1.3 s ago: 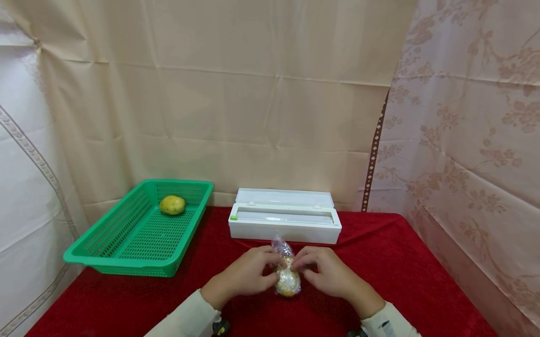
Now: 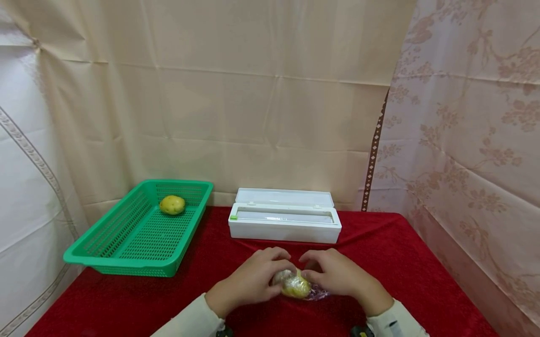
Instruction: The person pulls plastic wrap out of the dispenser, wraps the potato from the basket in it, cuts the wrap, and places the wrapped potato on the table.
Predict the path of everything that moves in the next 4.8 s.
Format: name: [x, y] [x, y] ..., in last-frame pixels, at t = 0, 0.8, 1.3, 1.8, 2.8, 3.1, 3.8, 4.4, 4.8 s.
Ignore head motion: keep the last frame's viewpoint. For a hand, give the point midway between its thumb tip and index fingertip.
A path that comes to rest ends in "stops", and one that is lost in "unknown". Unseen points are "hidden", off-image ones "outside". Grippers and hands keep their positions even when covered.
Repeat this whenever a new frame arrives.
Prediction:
left hand: [290, 278] [285, 288] [284, 287] [288, 281] [289, 281] [290, 279] [287, 280] [292, 276] [293, 281]
right hand: [301, 269] [301, 277] [300, 287] [295, 288] [291, 280] [293, 278] [296, 277] [296, 270] [295, 268]

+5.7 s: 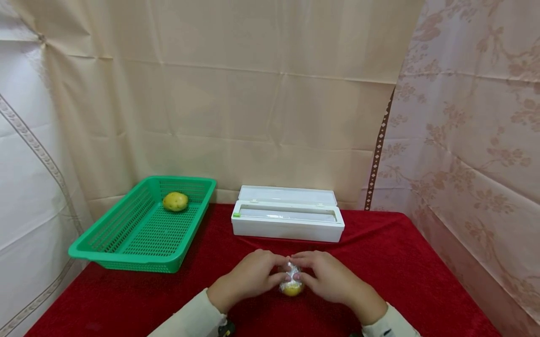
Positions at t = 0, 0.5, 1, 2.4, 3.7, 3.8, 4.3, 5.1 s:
plastic-wrapped yellow potato: [292, 280] [291, 278] [292, 279] [292, 260] [296, 254] [296, 254] [301, 248] [334, 234]
left hand: [293, 274] [293, 274] [291, 274] [286, 244] [288, 253] [288, 253] [291, 248] [327, 240]
right hand: [292, 268] [291, 275] [292, 274] [292, 254] [298, 243] [297, 245] [298, 247] [338, 224]

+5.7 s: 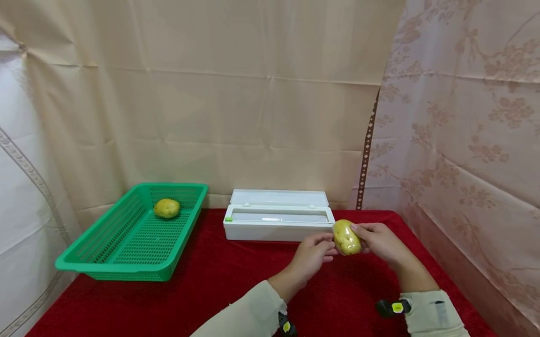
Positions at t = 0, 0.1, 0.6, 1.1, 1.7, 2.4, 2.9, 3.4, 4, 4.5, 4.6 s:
plastic-wrapped yellow potato: [346, 238] [348, 241] [355, 251] [359, 255] stops
left hand: [336, 241] [338, 243] [344, 246] [349, 250] [348, 251] [295, 238] [245, 212] [240, 217] stops
right hand: [350, 229] [352, 234] [360, 245] [364, 250] [365, 248] [348, 228] [329, 221] [322, 218] [319, 220] [323, 217] [323, 218]

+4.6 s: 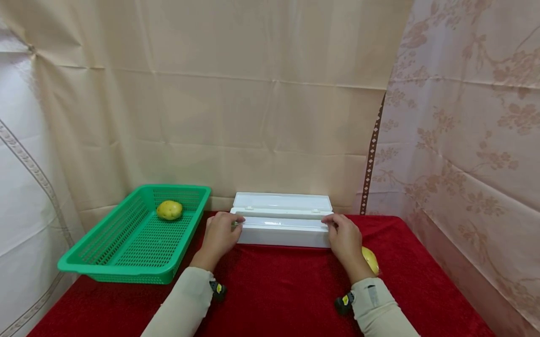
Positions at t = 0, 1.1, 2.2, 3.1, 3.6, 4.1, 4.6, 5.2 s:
clear plastic wrap sheet: hidden [283, 222] [283, 221] [284, 218] [285, 216] [286, 214] stops
left hand: [244, 223] [242, 219] [243, 218] [241, 211] [240, 209] [239, 206] [238, 202] [237, 198]
right hand: [327, 222] [324, 221] [327, 220] [331, 213] [334, 211] [337, 209] [340, 205] [344, 202]

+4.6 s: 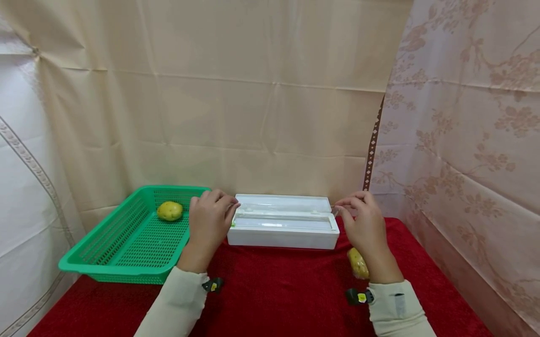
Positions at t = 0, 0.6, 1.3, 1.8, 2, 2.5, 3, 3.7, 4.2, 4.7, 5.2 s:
left hand: [238, 202] [237, 199] [235, 196] [233, 194] [233, 193] [231, 193] [229, 192] [226, 192] [224, 192] [221, 195] [222, 205]
right hand: [339, 206] [343, 203] [348, 199] [351, 198] [353, 197] [357, 197] [362, 199] [372, 199] [377, 199] [384, 202] [385, 220]

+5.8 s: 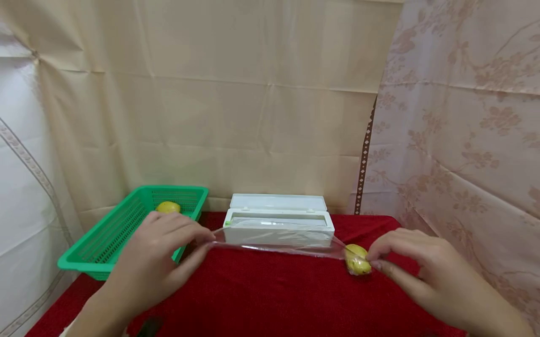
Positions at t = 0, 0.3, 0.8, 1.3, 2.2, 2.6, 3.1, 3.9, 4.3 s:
clear plastic wrap sheet: [283, 240] [283, 273] [282, 292] stops
left hand: [216, 245] [215, 304] outside outside outside [237, 304] [239, 265] [239, 260] [230, 218]
right hand: [373, 269] [371, 320] outside outside outside [335, 310] [321, 271] stops

